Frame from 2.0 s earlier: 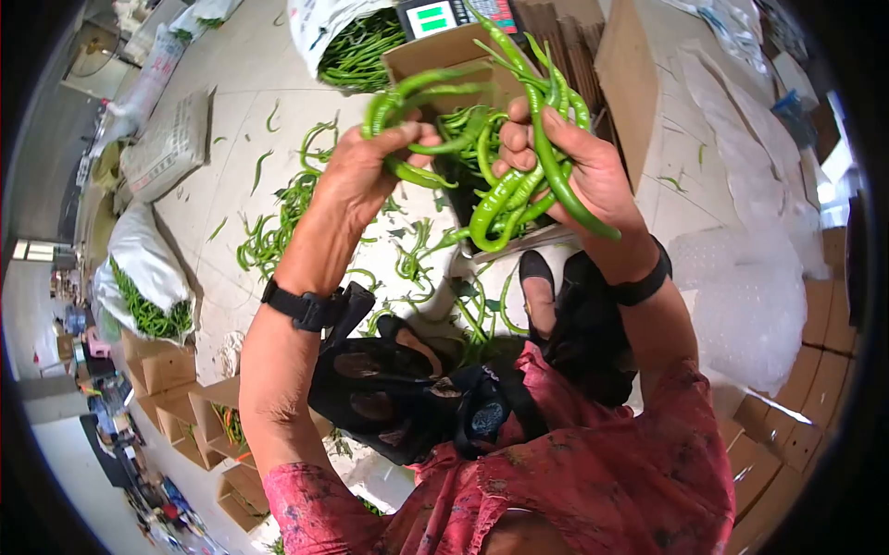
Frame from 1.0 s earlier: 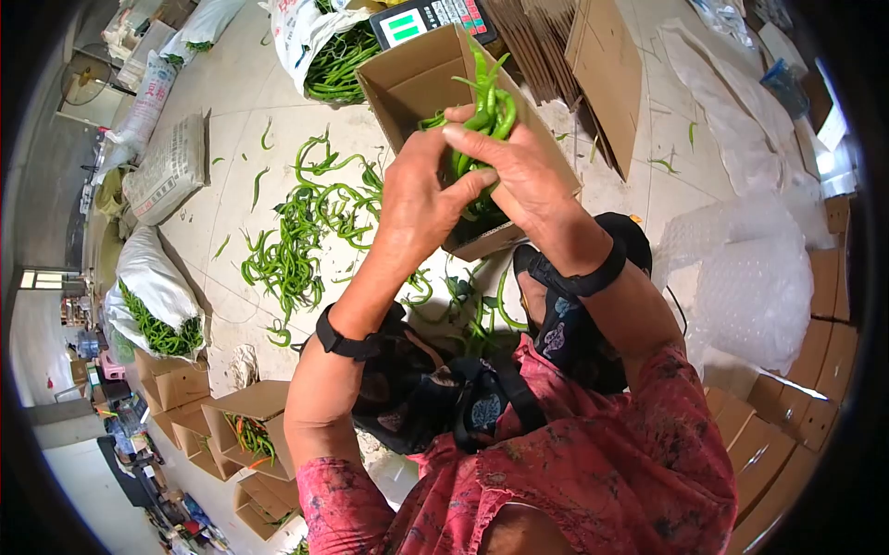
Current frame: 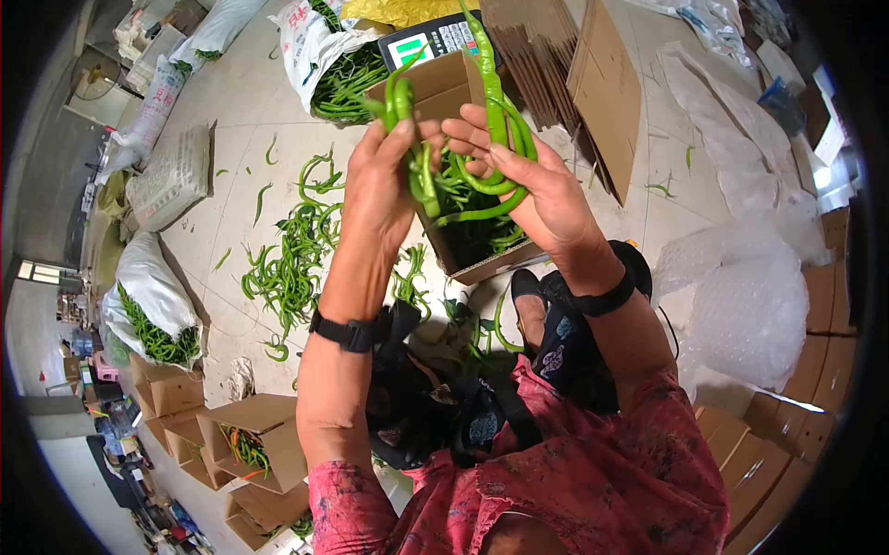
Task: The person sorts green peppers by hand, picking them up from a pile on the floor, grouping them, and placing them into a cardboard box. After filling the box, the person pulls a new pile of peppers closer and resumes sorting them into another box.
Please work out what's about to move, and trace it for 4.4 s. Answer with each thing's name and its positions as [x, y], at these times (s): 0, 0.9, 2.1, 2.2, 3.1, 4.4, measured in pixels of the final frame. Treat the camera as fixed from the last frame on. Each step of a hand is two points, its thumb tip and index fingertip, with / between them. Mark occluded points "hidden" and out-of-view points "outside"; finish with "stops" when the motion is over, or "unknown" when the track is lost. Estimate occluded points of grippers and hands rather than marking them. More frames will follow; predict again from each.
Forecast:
pile of loose green peppers: [296, 253] [296, 253] [296, 253] [296, 253] [290, 269] [339, 294]
left hand: [406, 118]/[417, 113] [265, 149]/[292, 125] [326, 315]/[322, 303] [325, 278]/[322, 263] [327, 228]/[326, 215] [318, 274]/[316, 260]
right hand: [501, 144]/[469, 111] [482, 147]/[468, 140] [379, 303]/[380, 300] [390, 296]/[396, 287] [386, 252]/[379, 240] [382, 258]/[379, 253]

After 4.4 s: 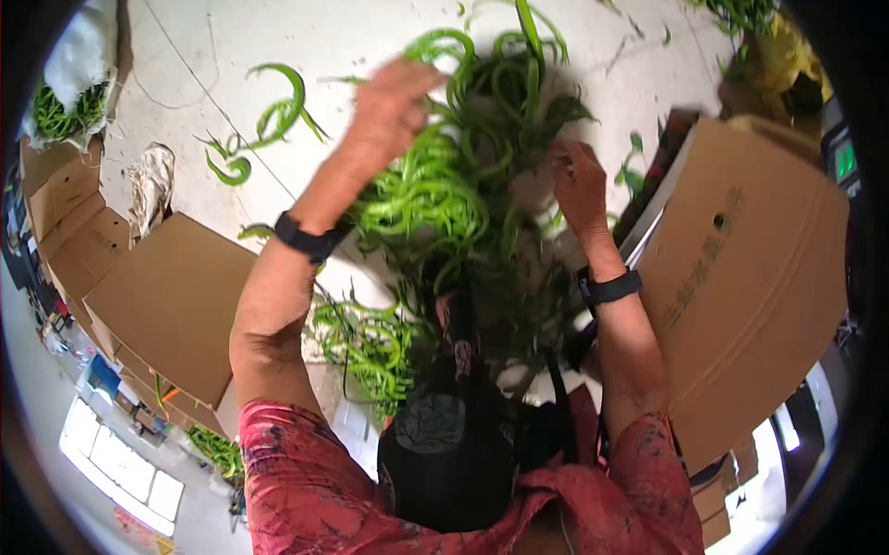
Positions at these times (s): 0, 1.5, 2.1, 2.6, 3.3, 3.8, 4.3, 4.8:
pile of loose green peppers: [438, 166] [489, 253] [556, 514] stops
bunch of curly green peppers: hidden [469, 179] [368, 398] hidden hidden hidden outside outside
left hand: [422, 104]/[446, 78] [452, 219]/[478, 173] [374, 424]/[344, 345] unknown
right hand: [558, 168]/[555, 151] [551, 305]/[550, 286] [563, 361]/[559, 340] unknown

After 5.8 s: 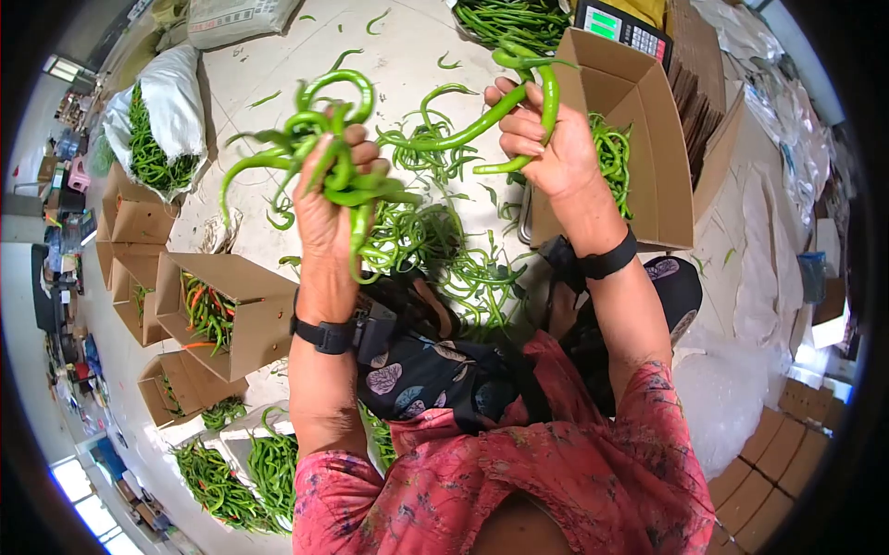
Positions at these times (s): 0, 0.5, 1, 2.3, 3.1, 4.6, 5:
bunch of curly green peppers: [331, 160] [341, 156] [356, 171] [383, 199] [399, 205] [432, 207] [413, 201]
few curved green peppers: [514, 104] [540, 112] [577, 132] hidden hidden hidden hidden
ring-shaped green pepper: [342, 83] [346, 73] [372, 78] [592, 81] hidden hidden hidden
hooked green pepper: hidden hidden hidden hidden [426, 159] [459, 188] [530, 140]
left hand: [317, 140]/[334, 107] [335, 143]/[343, 104] [356, 150]/[375, 108] [398, 168]/[426, 128] [411, 183]/[429, 123] [448, 162]/[465, 140] [452, 184]/[452, 133]
right hand: [531, 87]/[500, 85] [544, 113]/[521, 108] [583, 163]/[571, 142] [618, 98]/[602, 95] [473, 214]/[462, 196] [504, 233]/[511, 204] [547, 160]/[533, 166]

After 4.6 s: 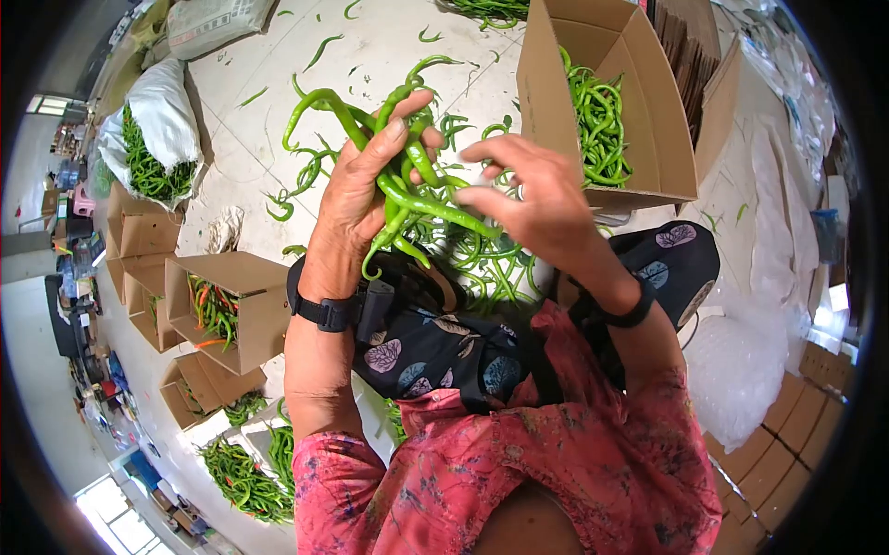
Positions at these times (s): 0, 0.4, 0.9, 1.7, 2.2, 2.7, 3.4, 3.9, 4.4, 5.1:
bunch of curly green peppers: [393, 173] [375, 170] [357, 162] [377, 173] [347, 169] [388, 175] [530, 74] [604, 97] [713, 66] hidden
hooked green pepper: [420, 150] [487, 89] [652, 86] hidden hidden hidden hidden hidden hidden hidden
left hand: [399, 123]/[424, 101] [409, 146]/[411, 97] [373, 123]/[398, 92] [385, 114]/[411, 105] [316, 104]/[392, 80] [345, 99]/[410, 79] [400, 110]/[421, 90] [415, 101]/[446, 87] [348, 91]/[360, 76] [347, 253]/[349, 248]
right hand: [470, 191]/[477, 160] [508, 107]/[496, 117] [661, 100]/[648, 94] [496, 206]/[495, 198] [469, 155]/[458, 155] [392, 168]/[378, 156] [534, 118]/[524, 83] [628, 136]/[589, 100] [713, 81]/[704, 59] [520, 246]/[509, 250]

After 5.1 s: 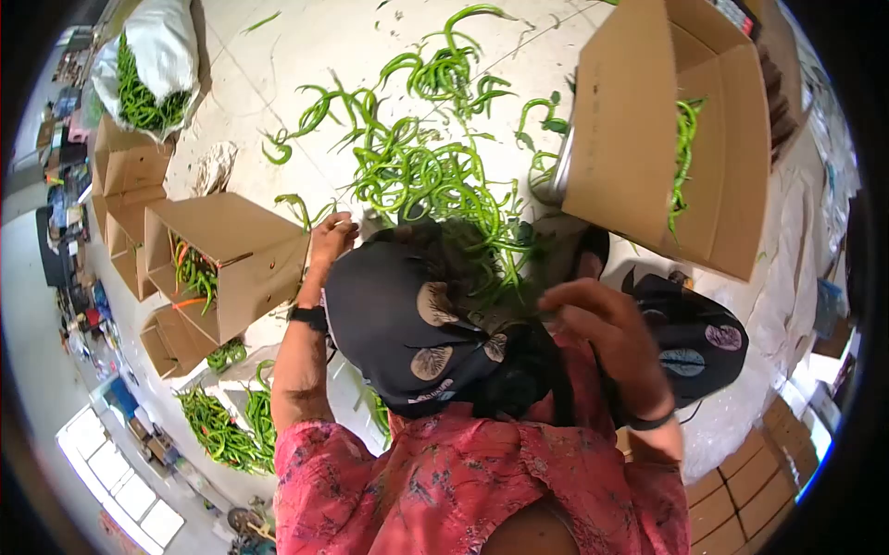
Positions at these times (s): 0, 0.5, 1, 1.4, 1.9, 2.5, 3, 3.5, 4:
pile of loose green peppers: [424, 173] [424, 173] [417, 174] [417, 187] [448, 206] stops
bunch of long green peppers: hidden hidden hidden hidden [374, 122] [343, 99] [357, 102] [375, 114] [395, 108]
left hand: [346, 222]/[350, 215] [422, 202]/[421, 189] [431, 195]/[427, 187] [434, 167]/[439, 149] [377, 120]/[357, 115] [344, 108]/[328, 106] [353, 112]/[335, 108] [377, 130]/[372, 114] [411, 125]/[397, 107]
right hand: [572, 310]/[554, 301] [501, 224]/[503, 219] [483, 207]/[484, 196] [474, 208]/[476, 197] [471, 220]/[474, 217] [478, 221]/[480, 220] [462, 202]/[464, 204] [426, 139]/[428, 127] [412, 133]/[422, 130]

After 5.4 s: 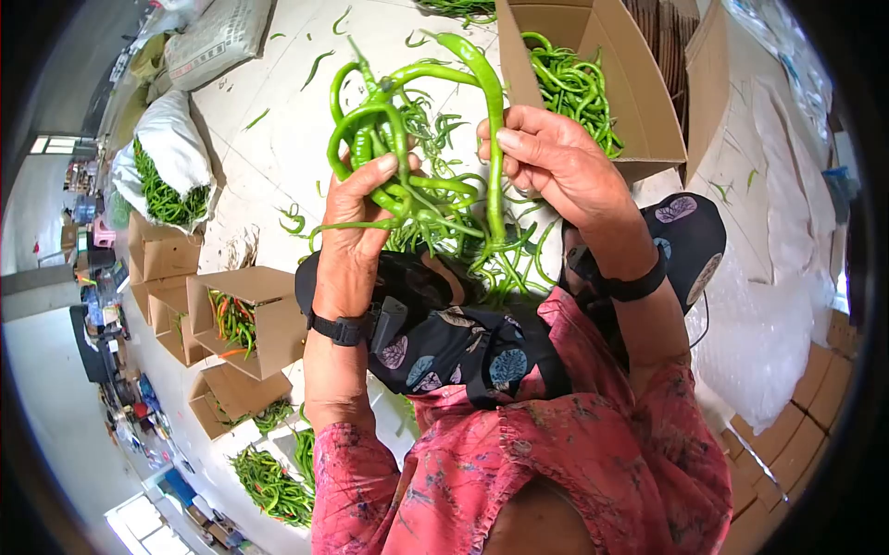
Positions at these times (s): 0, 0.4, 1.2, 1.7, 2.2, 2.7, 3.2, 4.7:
bunch of long green peppers: [382, 146] [386, 140] [400, 144] [390, 149] [399, 153] [402, 152] [362, 163] [413, 191]
long green pepper: [493, 118] [552, 92] hidden hidden hidden hidden hidden hidden
pair of curved green peppers: hidden hidden hidden [464, 129] [452, 144] [468, 150] [515, 103] hidden
left hand: [392, 162]/[387, 124] [394, 160]/[388, 125] [370, 161]/[412, 121] [357, 158]/[387, 119] [351, 131]/[403, 98] [419, 149]/[410, 128] [371, 143]/[370, 131] [413, 172]/[456, 154]
right hand: [504, 134]/[479, 133] [561, 104]/[537, 97] [452, 122]/[447, 118] [490, 118]/[457, 139] [437, 171]/[429, 153] [482, 154]/[484, 154] [545, 121]/[523, 129] [613, 98]/[631, 79]

